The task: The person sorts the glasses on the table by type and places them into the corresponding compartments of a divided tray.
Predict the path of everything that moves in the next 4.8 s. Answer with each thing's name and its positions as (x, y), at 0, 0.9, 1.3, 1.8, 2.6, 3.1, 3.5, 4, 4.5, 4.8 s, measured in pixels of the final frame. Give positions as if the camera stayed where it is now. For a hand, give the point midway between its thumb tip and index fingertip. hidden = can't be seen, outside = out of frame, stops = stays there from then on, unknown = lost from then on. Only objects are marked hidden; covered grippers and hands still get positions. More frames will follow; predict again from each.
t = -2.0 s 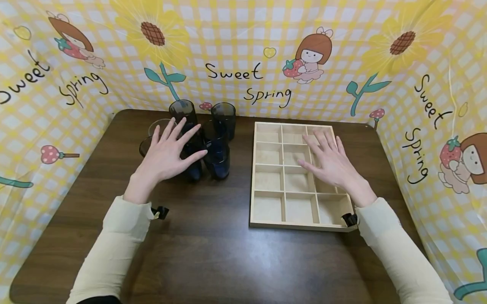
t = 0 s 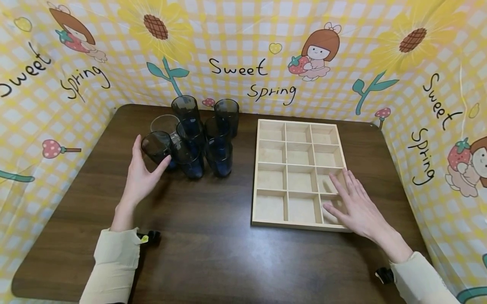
dark smoky glass tumbler: (161, 150) (161, 150) (160, 150) (155, 152) (145, 152) (158, 152) (188, 156) (224, 157) (253, 155) (266, 151)
left hand: (147, 145) (156, 150) (156, 150) (150, 149) (138, 148) (151, 147) (181, 150) (218, 153) (246, 150) (258, 148)
right hand: (318, 189) (316, 197) stops

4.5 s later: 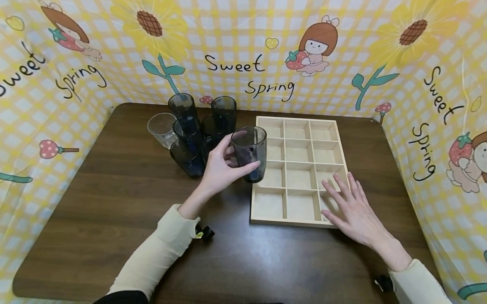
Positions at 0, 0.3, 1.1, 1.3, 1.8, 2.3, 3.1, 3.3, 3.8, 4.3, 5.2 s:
dark smoky glass tumbler: (250, 153) (263, 149) (276, 133) (275, 128) (276, 119) (273, 115) (272, 117) (271, 117) stops
left hand: (243, 148) (255, 146) (268, 130) (267, 124) (268, 115) (266, 109) (265, 114) (265, 114) (262, 119) (262, 120) (260, 124)

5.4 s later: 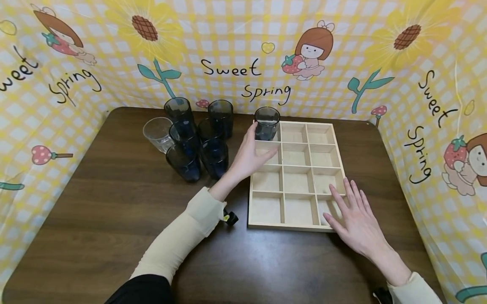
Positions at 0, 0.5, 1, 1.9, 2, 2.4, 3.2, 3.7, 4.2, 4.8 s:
dark smoky glass tumbler: (183, 163) (183, 163) (183, 163) (183, 163) (183, 163) (184, 163) (183, 164) (182, 168) (178, 171) (203, 171)
left hand: (258, 134) (254, 154) (207, 157) (168, 159) (169, 160) (177, 161) (180, 161) (177, 167) (175, 170) (200, 170)

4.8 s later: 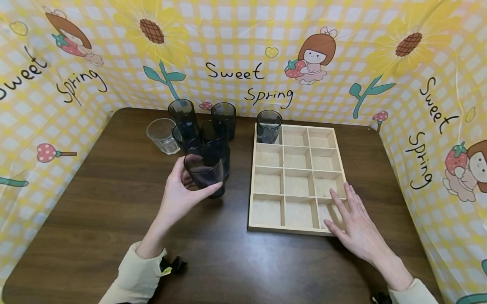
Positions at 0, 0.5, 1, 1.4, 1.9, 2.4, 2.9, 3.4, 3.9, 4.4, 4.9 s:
dark smoky glass tumbler: (205, 171) (242, 167) (262, 153) (265, 147) (267, 146) (266, 147) (266, 149) stops
left hand: (203, 171) (237, 167) (256, 152) (259, 145) (260, 143) (259, 145) (259, 148) (260, 150) (257, 149) (251, 169) (224, 181)

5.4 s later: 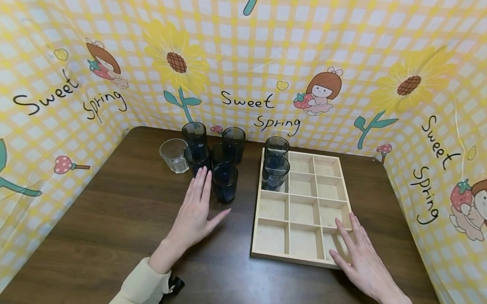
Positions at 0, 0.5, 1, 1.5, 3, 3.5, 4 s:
dark smoky glass tumbler: (224, 182) (224, 182) (224, 182) (224, 181) (235, 184) (252, 185) (268, 190)
left hand: (212, 191) (207, 183) (212, 179) (217, 180) (229, 181) (245, 182) (261, 187)

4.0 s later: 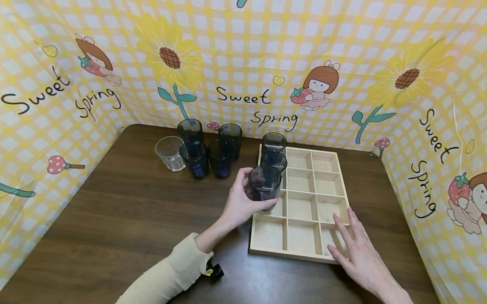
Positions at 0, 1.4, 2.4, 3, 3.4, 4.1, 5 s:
left hand: (258, 185) (264, 191) (261, 192) (225, 189) (196, 180) (184, 169) (191, 163)

